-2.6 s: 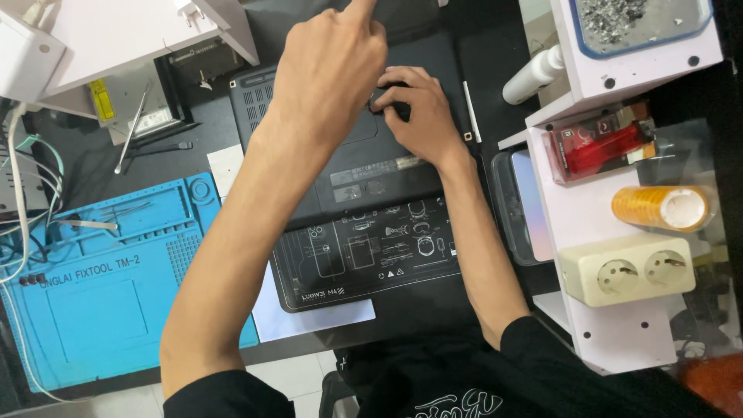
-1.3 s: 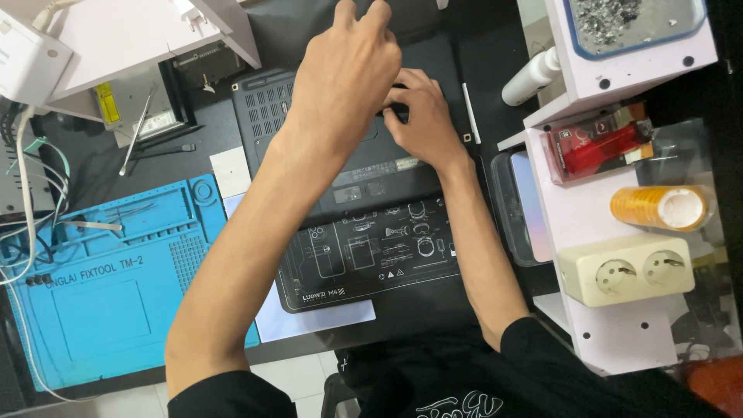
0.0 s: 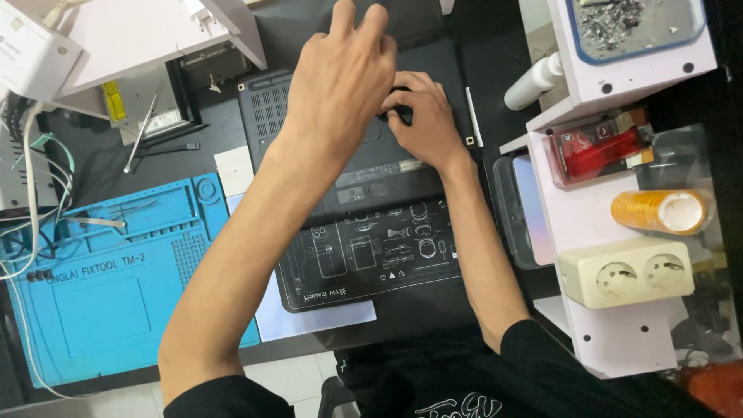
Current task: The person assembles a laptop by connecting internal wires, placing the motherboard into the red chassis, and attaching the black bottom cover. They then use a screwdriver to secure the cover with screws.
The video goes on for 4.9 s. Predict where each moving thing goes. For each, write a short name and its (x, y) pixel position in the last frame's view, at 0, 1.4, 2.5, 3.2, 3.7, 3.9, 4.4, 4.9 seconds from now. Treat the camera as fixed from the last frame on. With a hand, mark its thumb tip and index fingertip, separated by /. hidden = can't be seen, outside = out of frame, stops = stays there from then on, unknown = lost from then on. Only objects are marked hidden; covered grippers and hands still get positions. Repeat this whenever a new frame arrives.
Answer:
black-handled screwdriver: hidden (358, 99) (157, 120) (146, 157) (149, 159) (159, 156) (177, 138) (264, 99)
left hand: (359, 75)/(363, 56) (342, 73)/(333, 57) (153, 154)/(174, 162) (152, 192)/(172, 192) (151, 193)/(171, 192) (157, 187)/(164, 186) (139, 134)/(154, 133) (243, 80)/(249, 83)
right hand: (391, 114)/(383, 112) (389, 115)/(381, 110) (377, 115)/(377, 109) (237, 142)/(230, 145) (240, 143)/(220, 139) (265, 126)/(240, 96) (352, 151)/(342, 99) (347, 152)/(337, 109)

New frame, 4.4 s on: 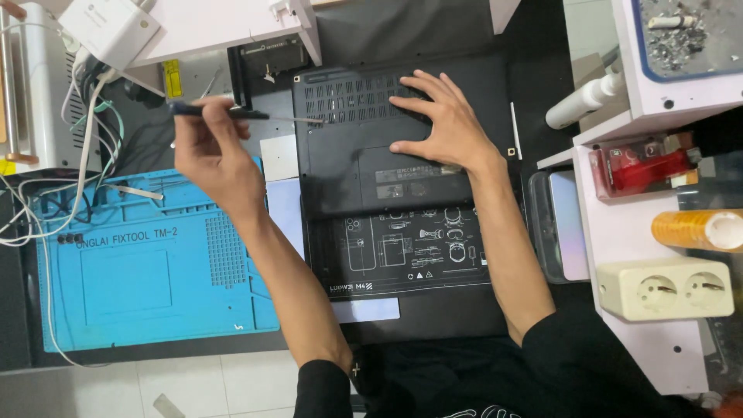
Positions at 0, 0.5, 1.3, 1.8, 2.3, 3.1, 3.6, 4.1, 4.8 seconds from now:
black-handled screwdriver: (246, 114) (336, 88) (344, 89) (350, 86) (357, 87) (345, 87) (360, 94) (363, 101) (354, 102)
left hand: (215, 104)/(226, 105) (321, 67)/(324, 70) (340, 68)/(340, 75) (358, 67)/(339, 75) (351, 67)/(353, 33) (340, 54)/(333, 49) (365, 46)/(344, 56) (345, 84)/(351, 80) (340, 78)/(333, 78)
right hand: (395, 151)/(393, 100) (390, 151)/(387, 110) (376, 154)/(374, 125) (375, 156)/(373, 126) (376, 154)/(375, 125) stops

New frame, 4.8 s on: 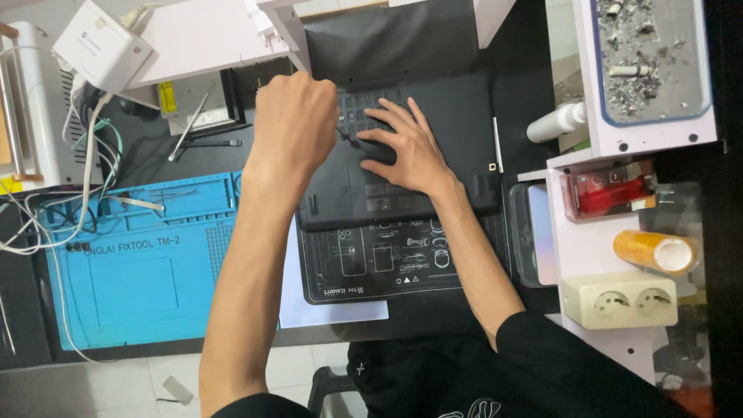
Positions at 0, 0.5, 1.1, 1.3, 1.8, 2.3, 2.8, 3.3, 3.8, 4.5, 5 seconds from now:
black-handled screwdriver: (339, 130) (350, 135) (353, 133) (353, 139) (340, 135) (344, 139) (353, 144) (347, 137) (332, 132) (344, 135) (344, 132)
left hand: (326, 110)/(319, 110) (325, 123)/(336, 112) (334, 106)/(337, 102) (329, 119)/(337, 103) (335, 124)/(321, 119) (326, 128)/(326, 117) (328, 131)/(333, 116) (327, 128)/(330, 116) (320, 133)/(318, 120) (320, 130)/(327, 115) (319, 120)/(322, 111)

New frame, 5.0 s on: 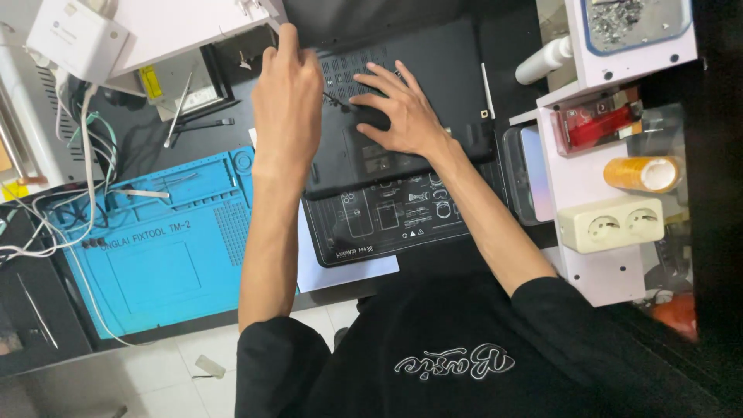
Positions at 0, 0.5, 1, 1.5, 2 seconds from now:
left hand: (299, 84)/(301, 75) (305, 89)/(309, 70) (300, 94)/(302, 86) (301, 88)/(308, 63) (311, 71)/(314, 60)

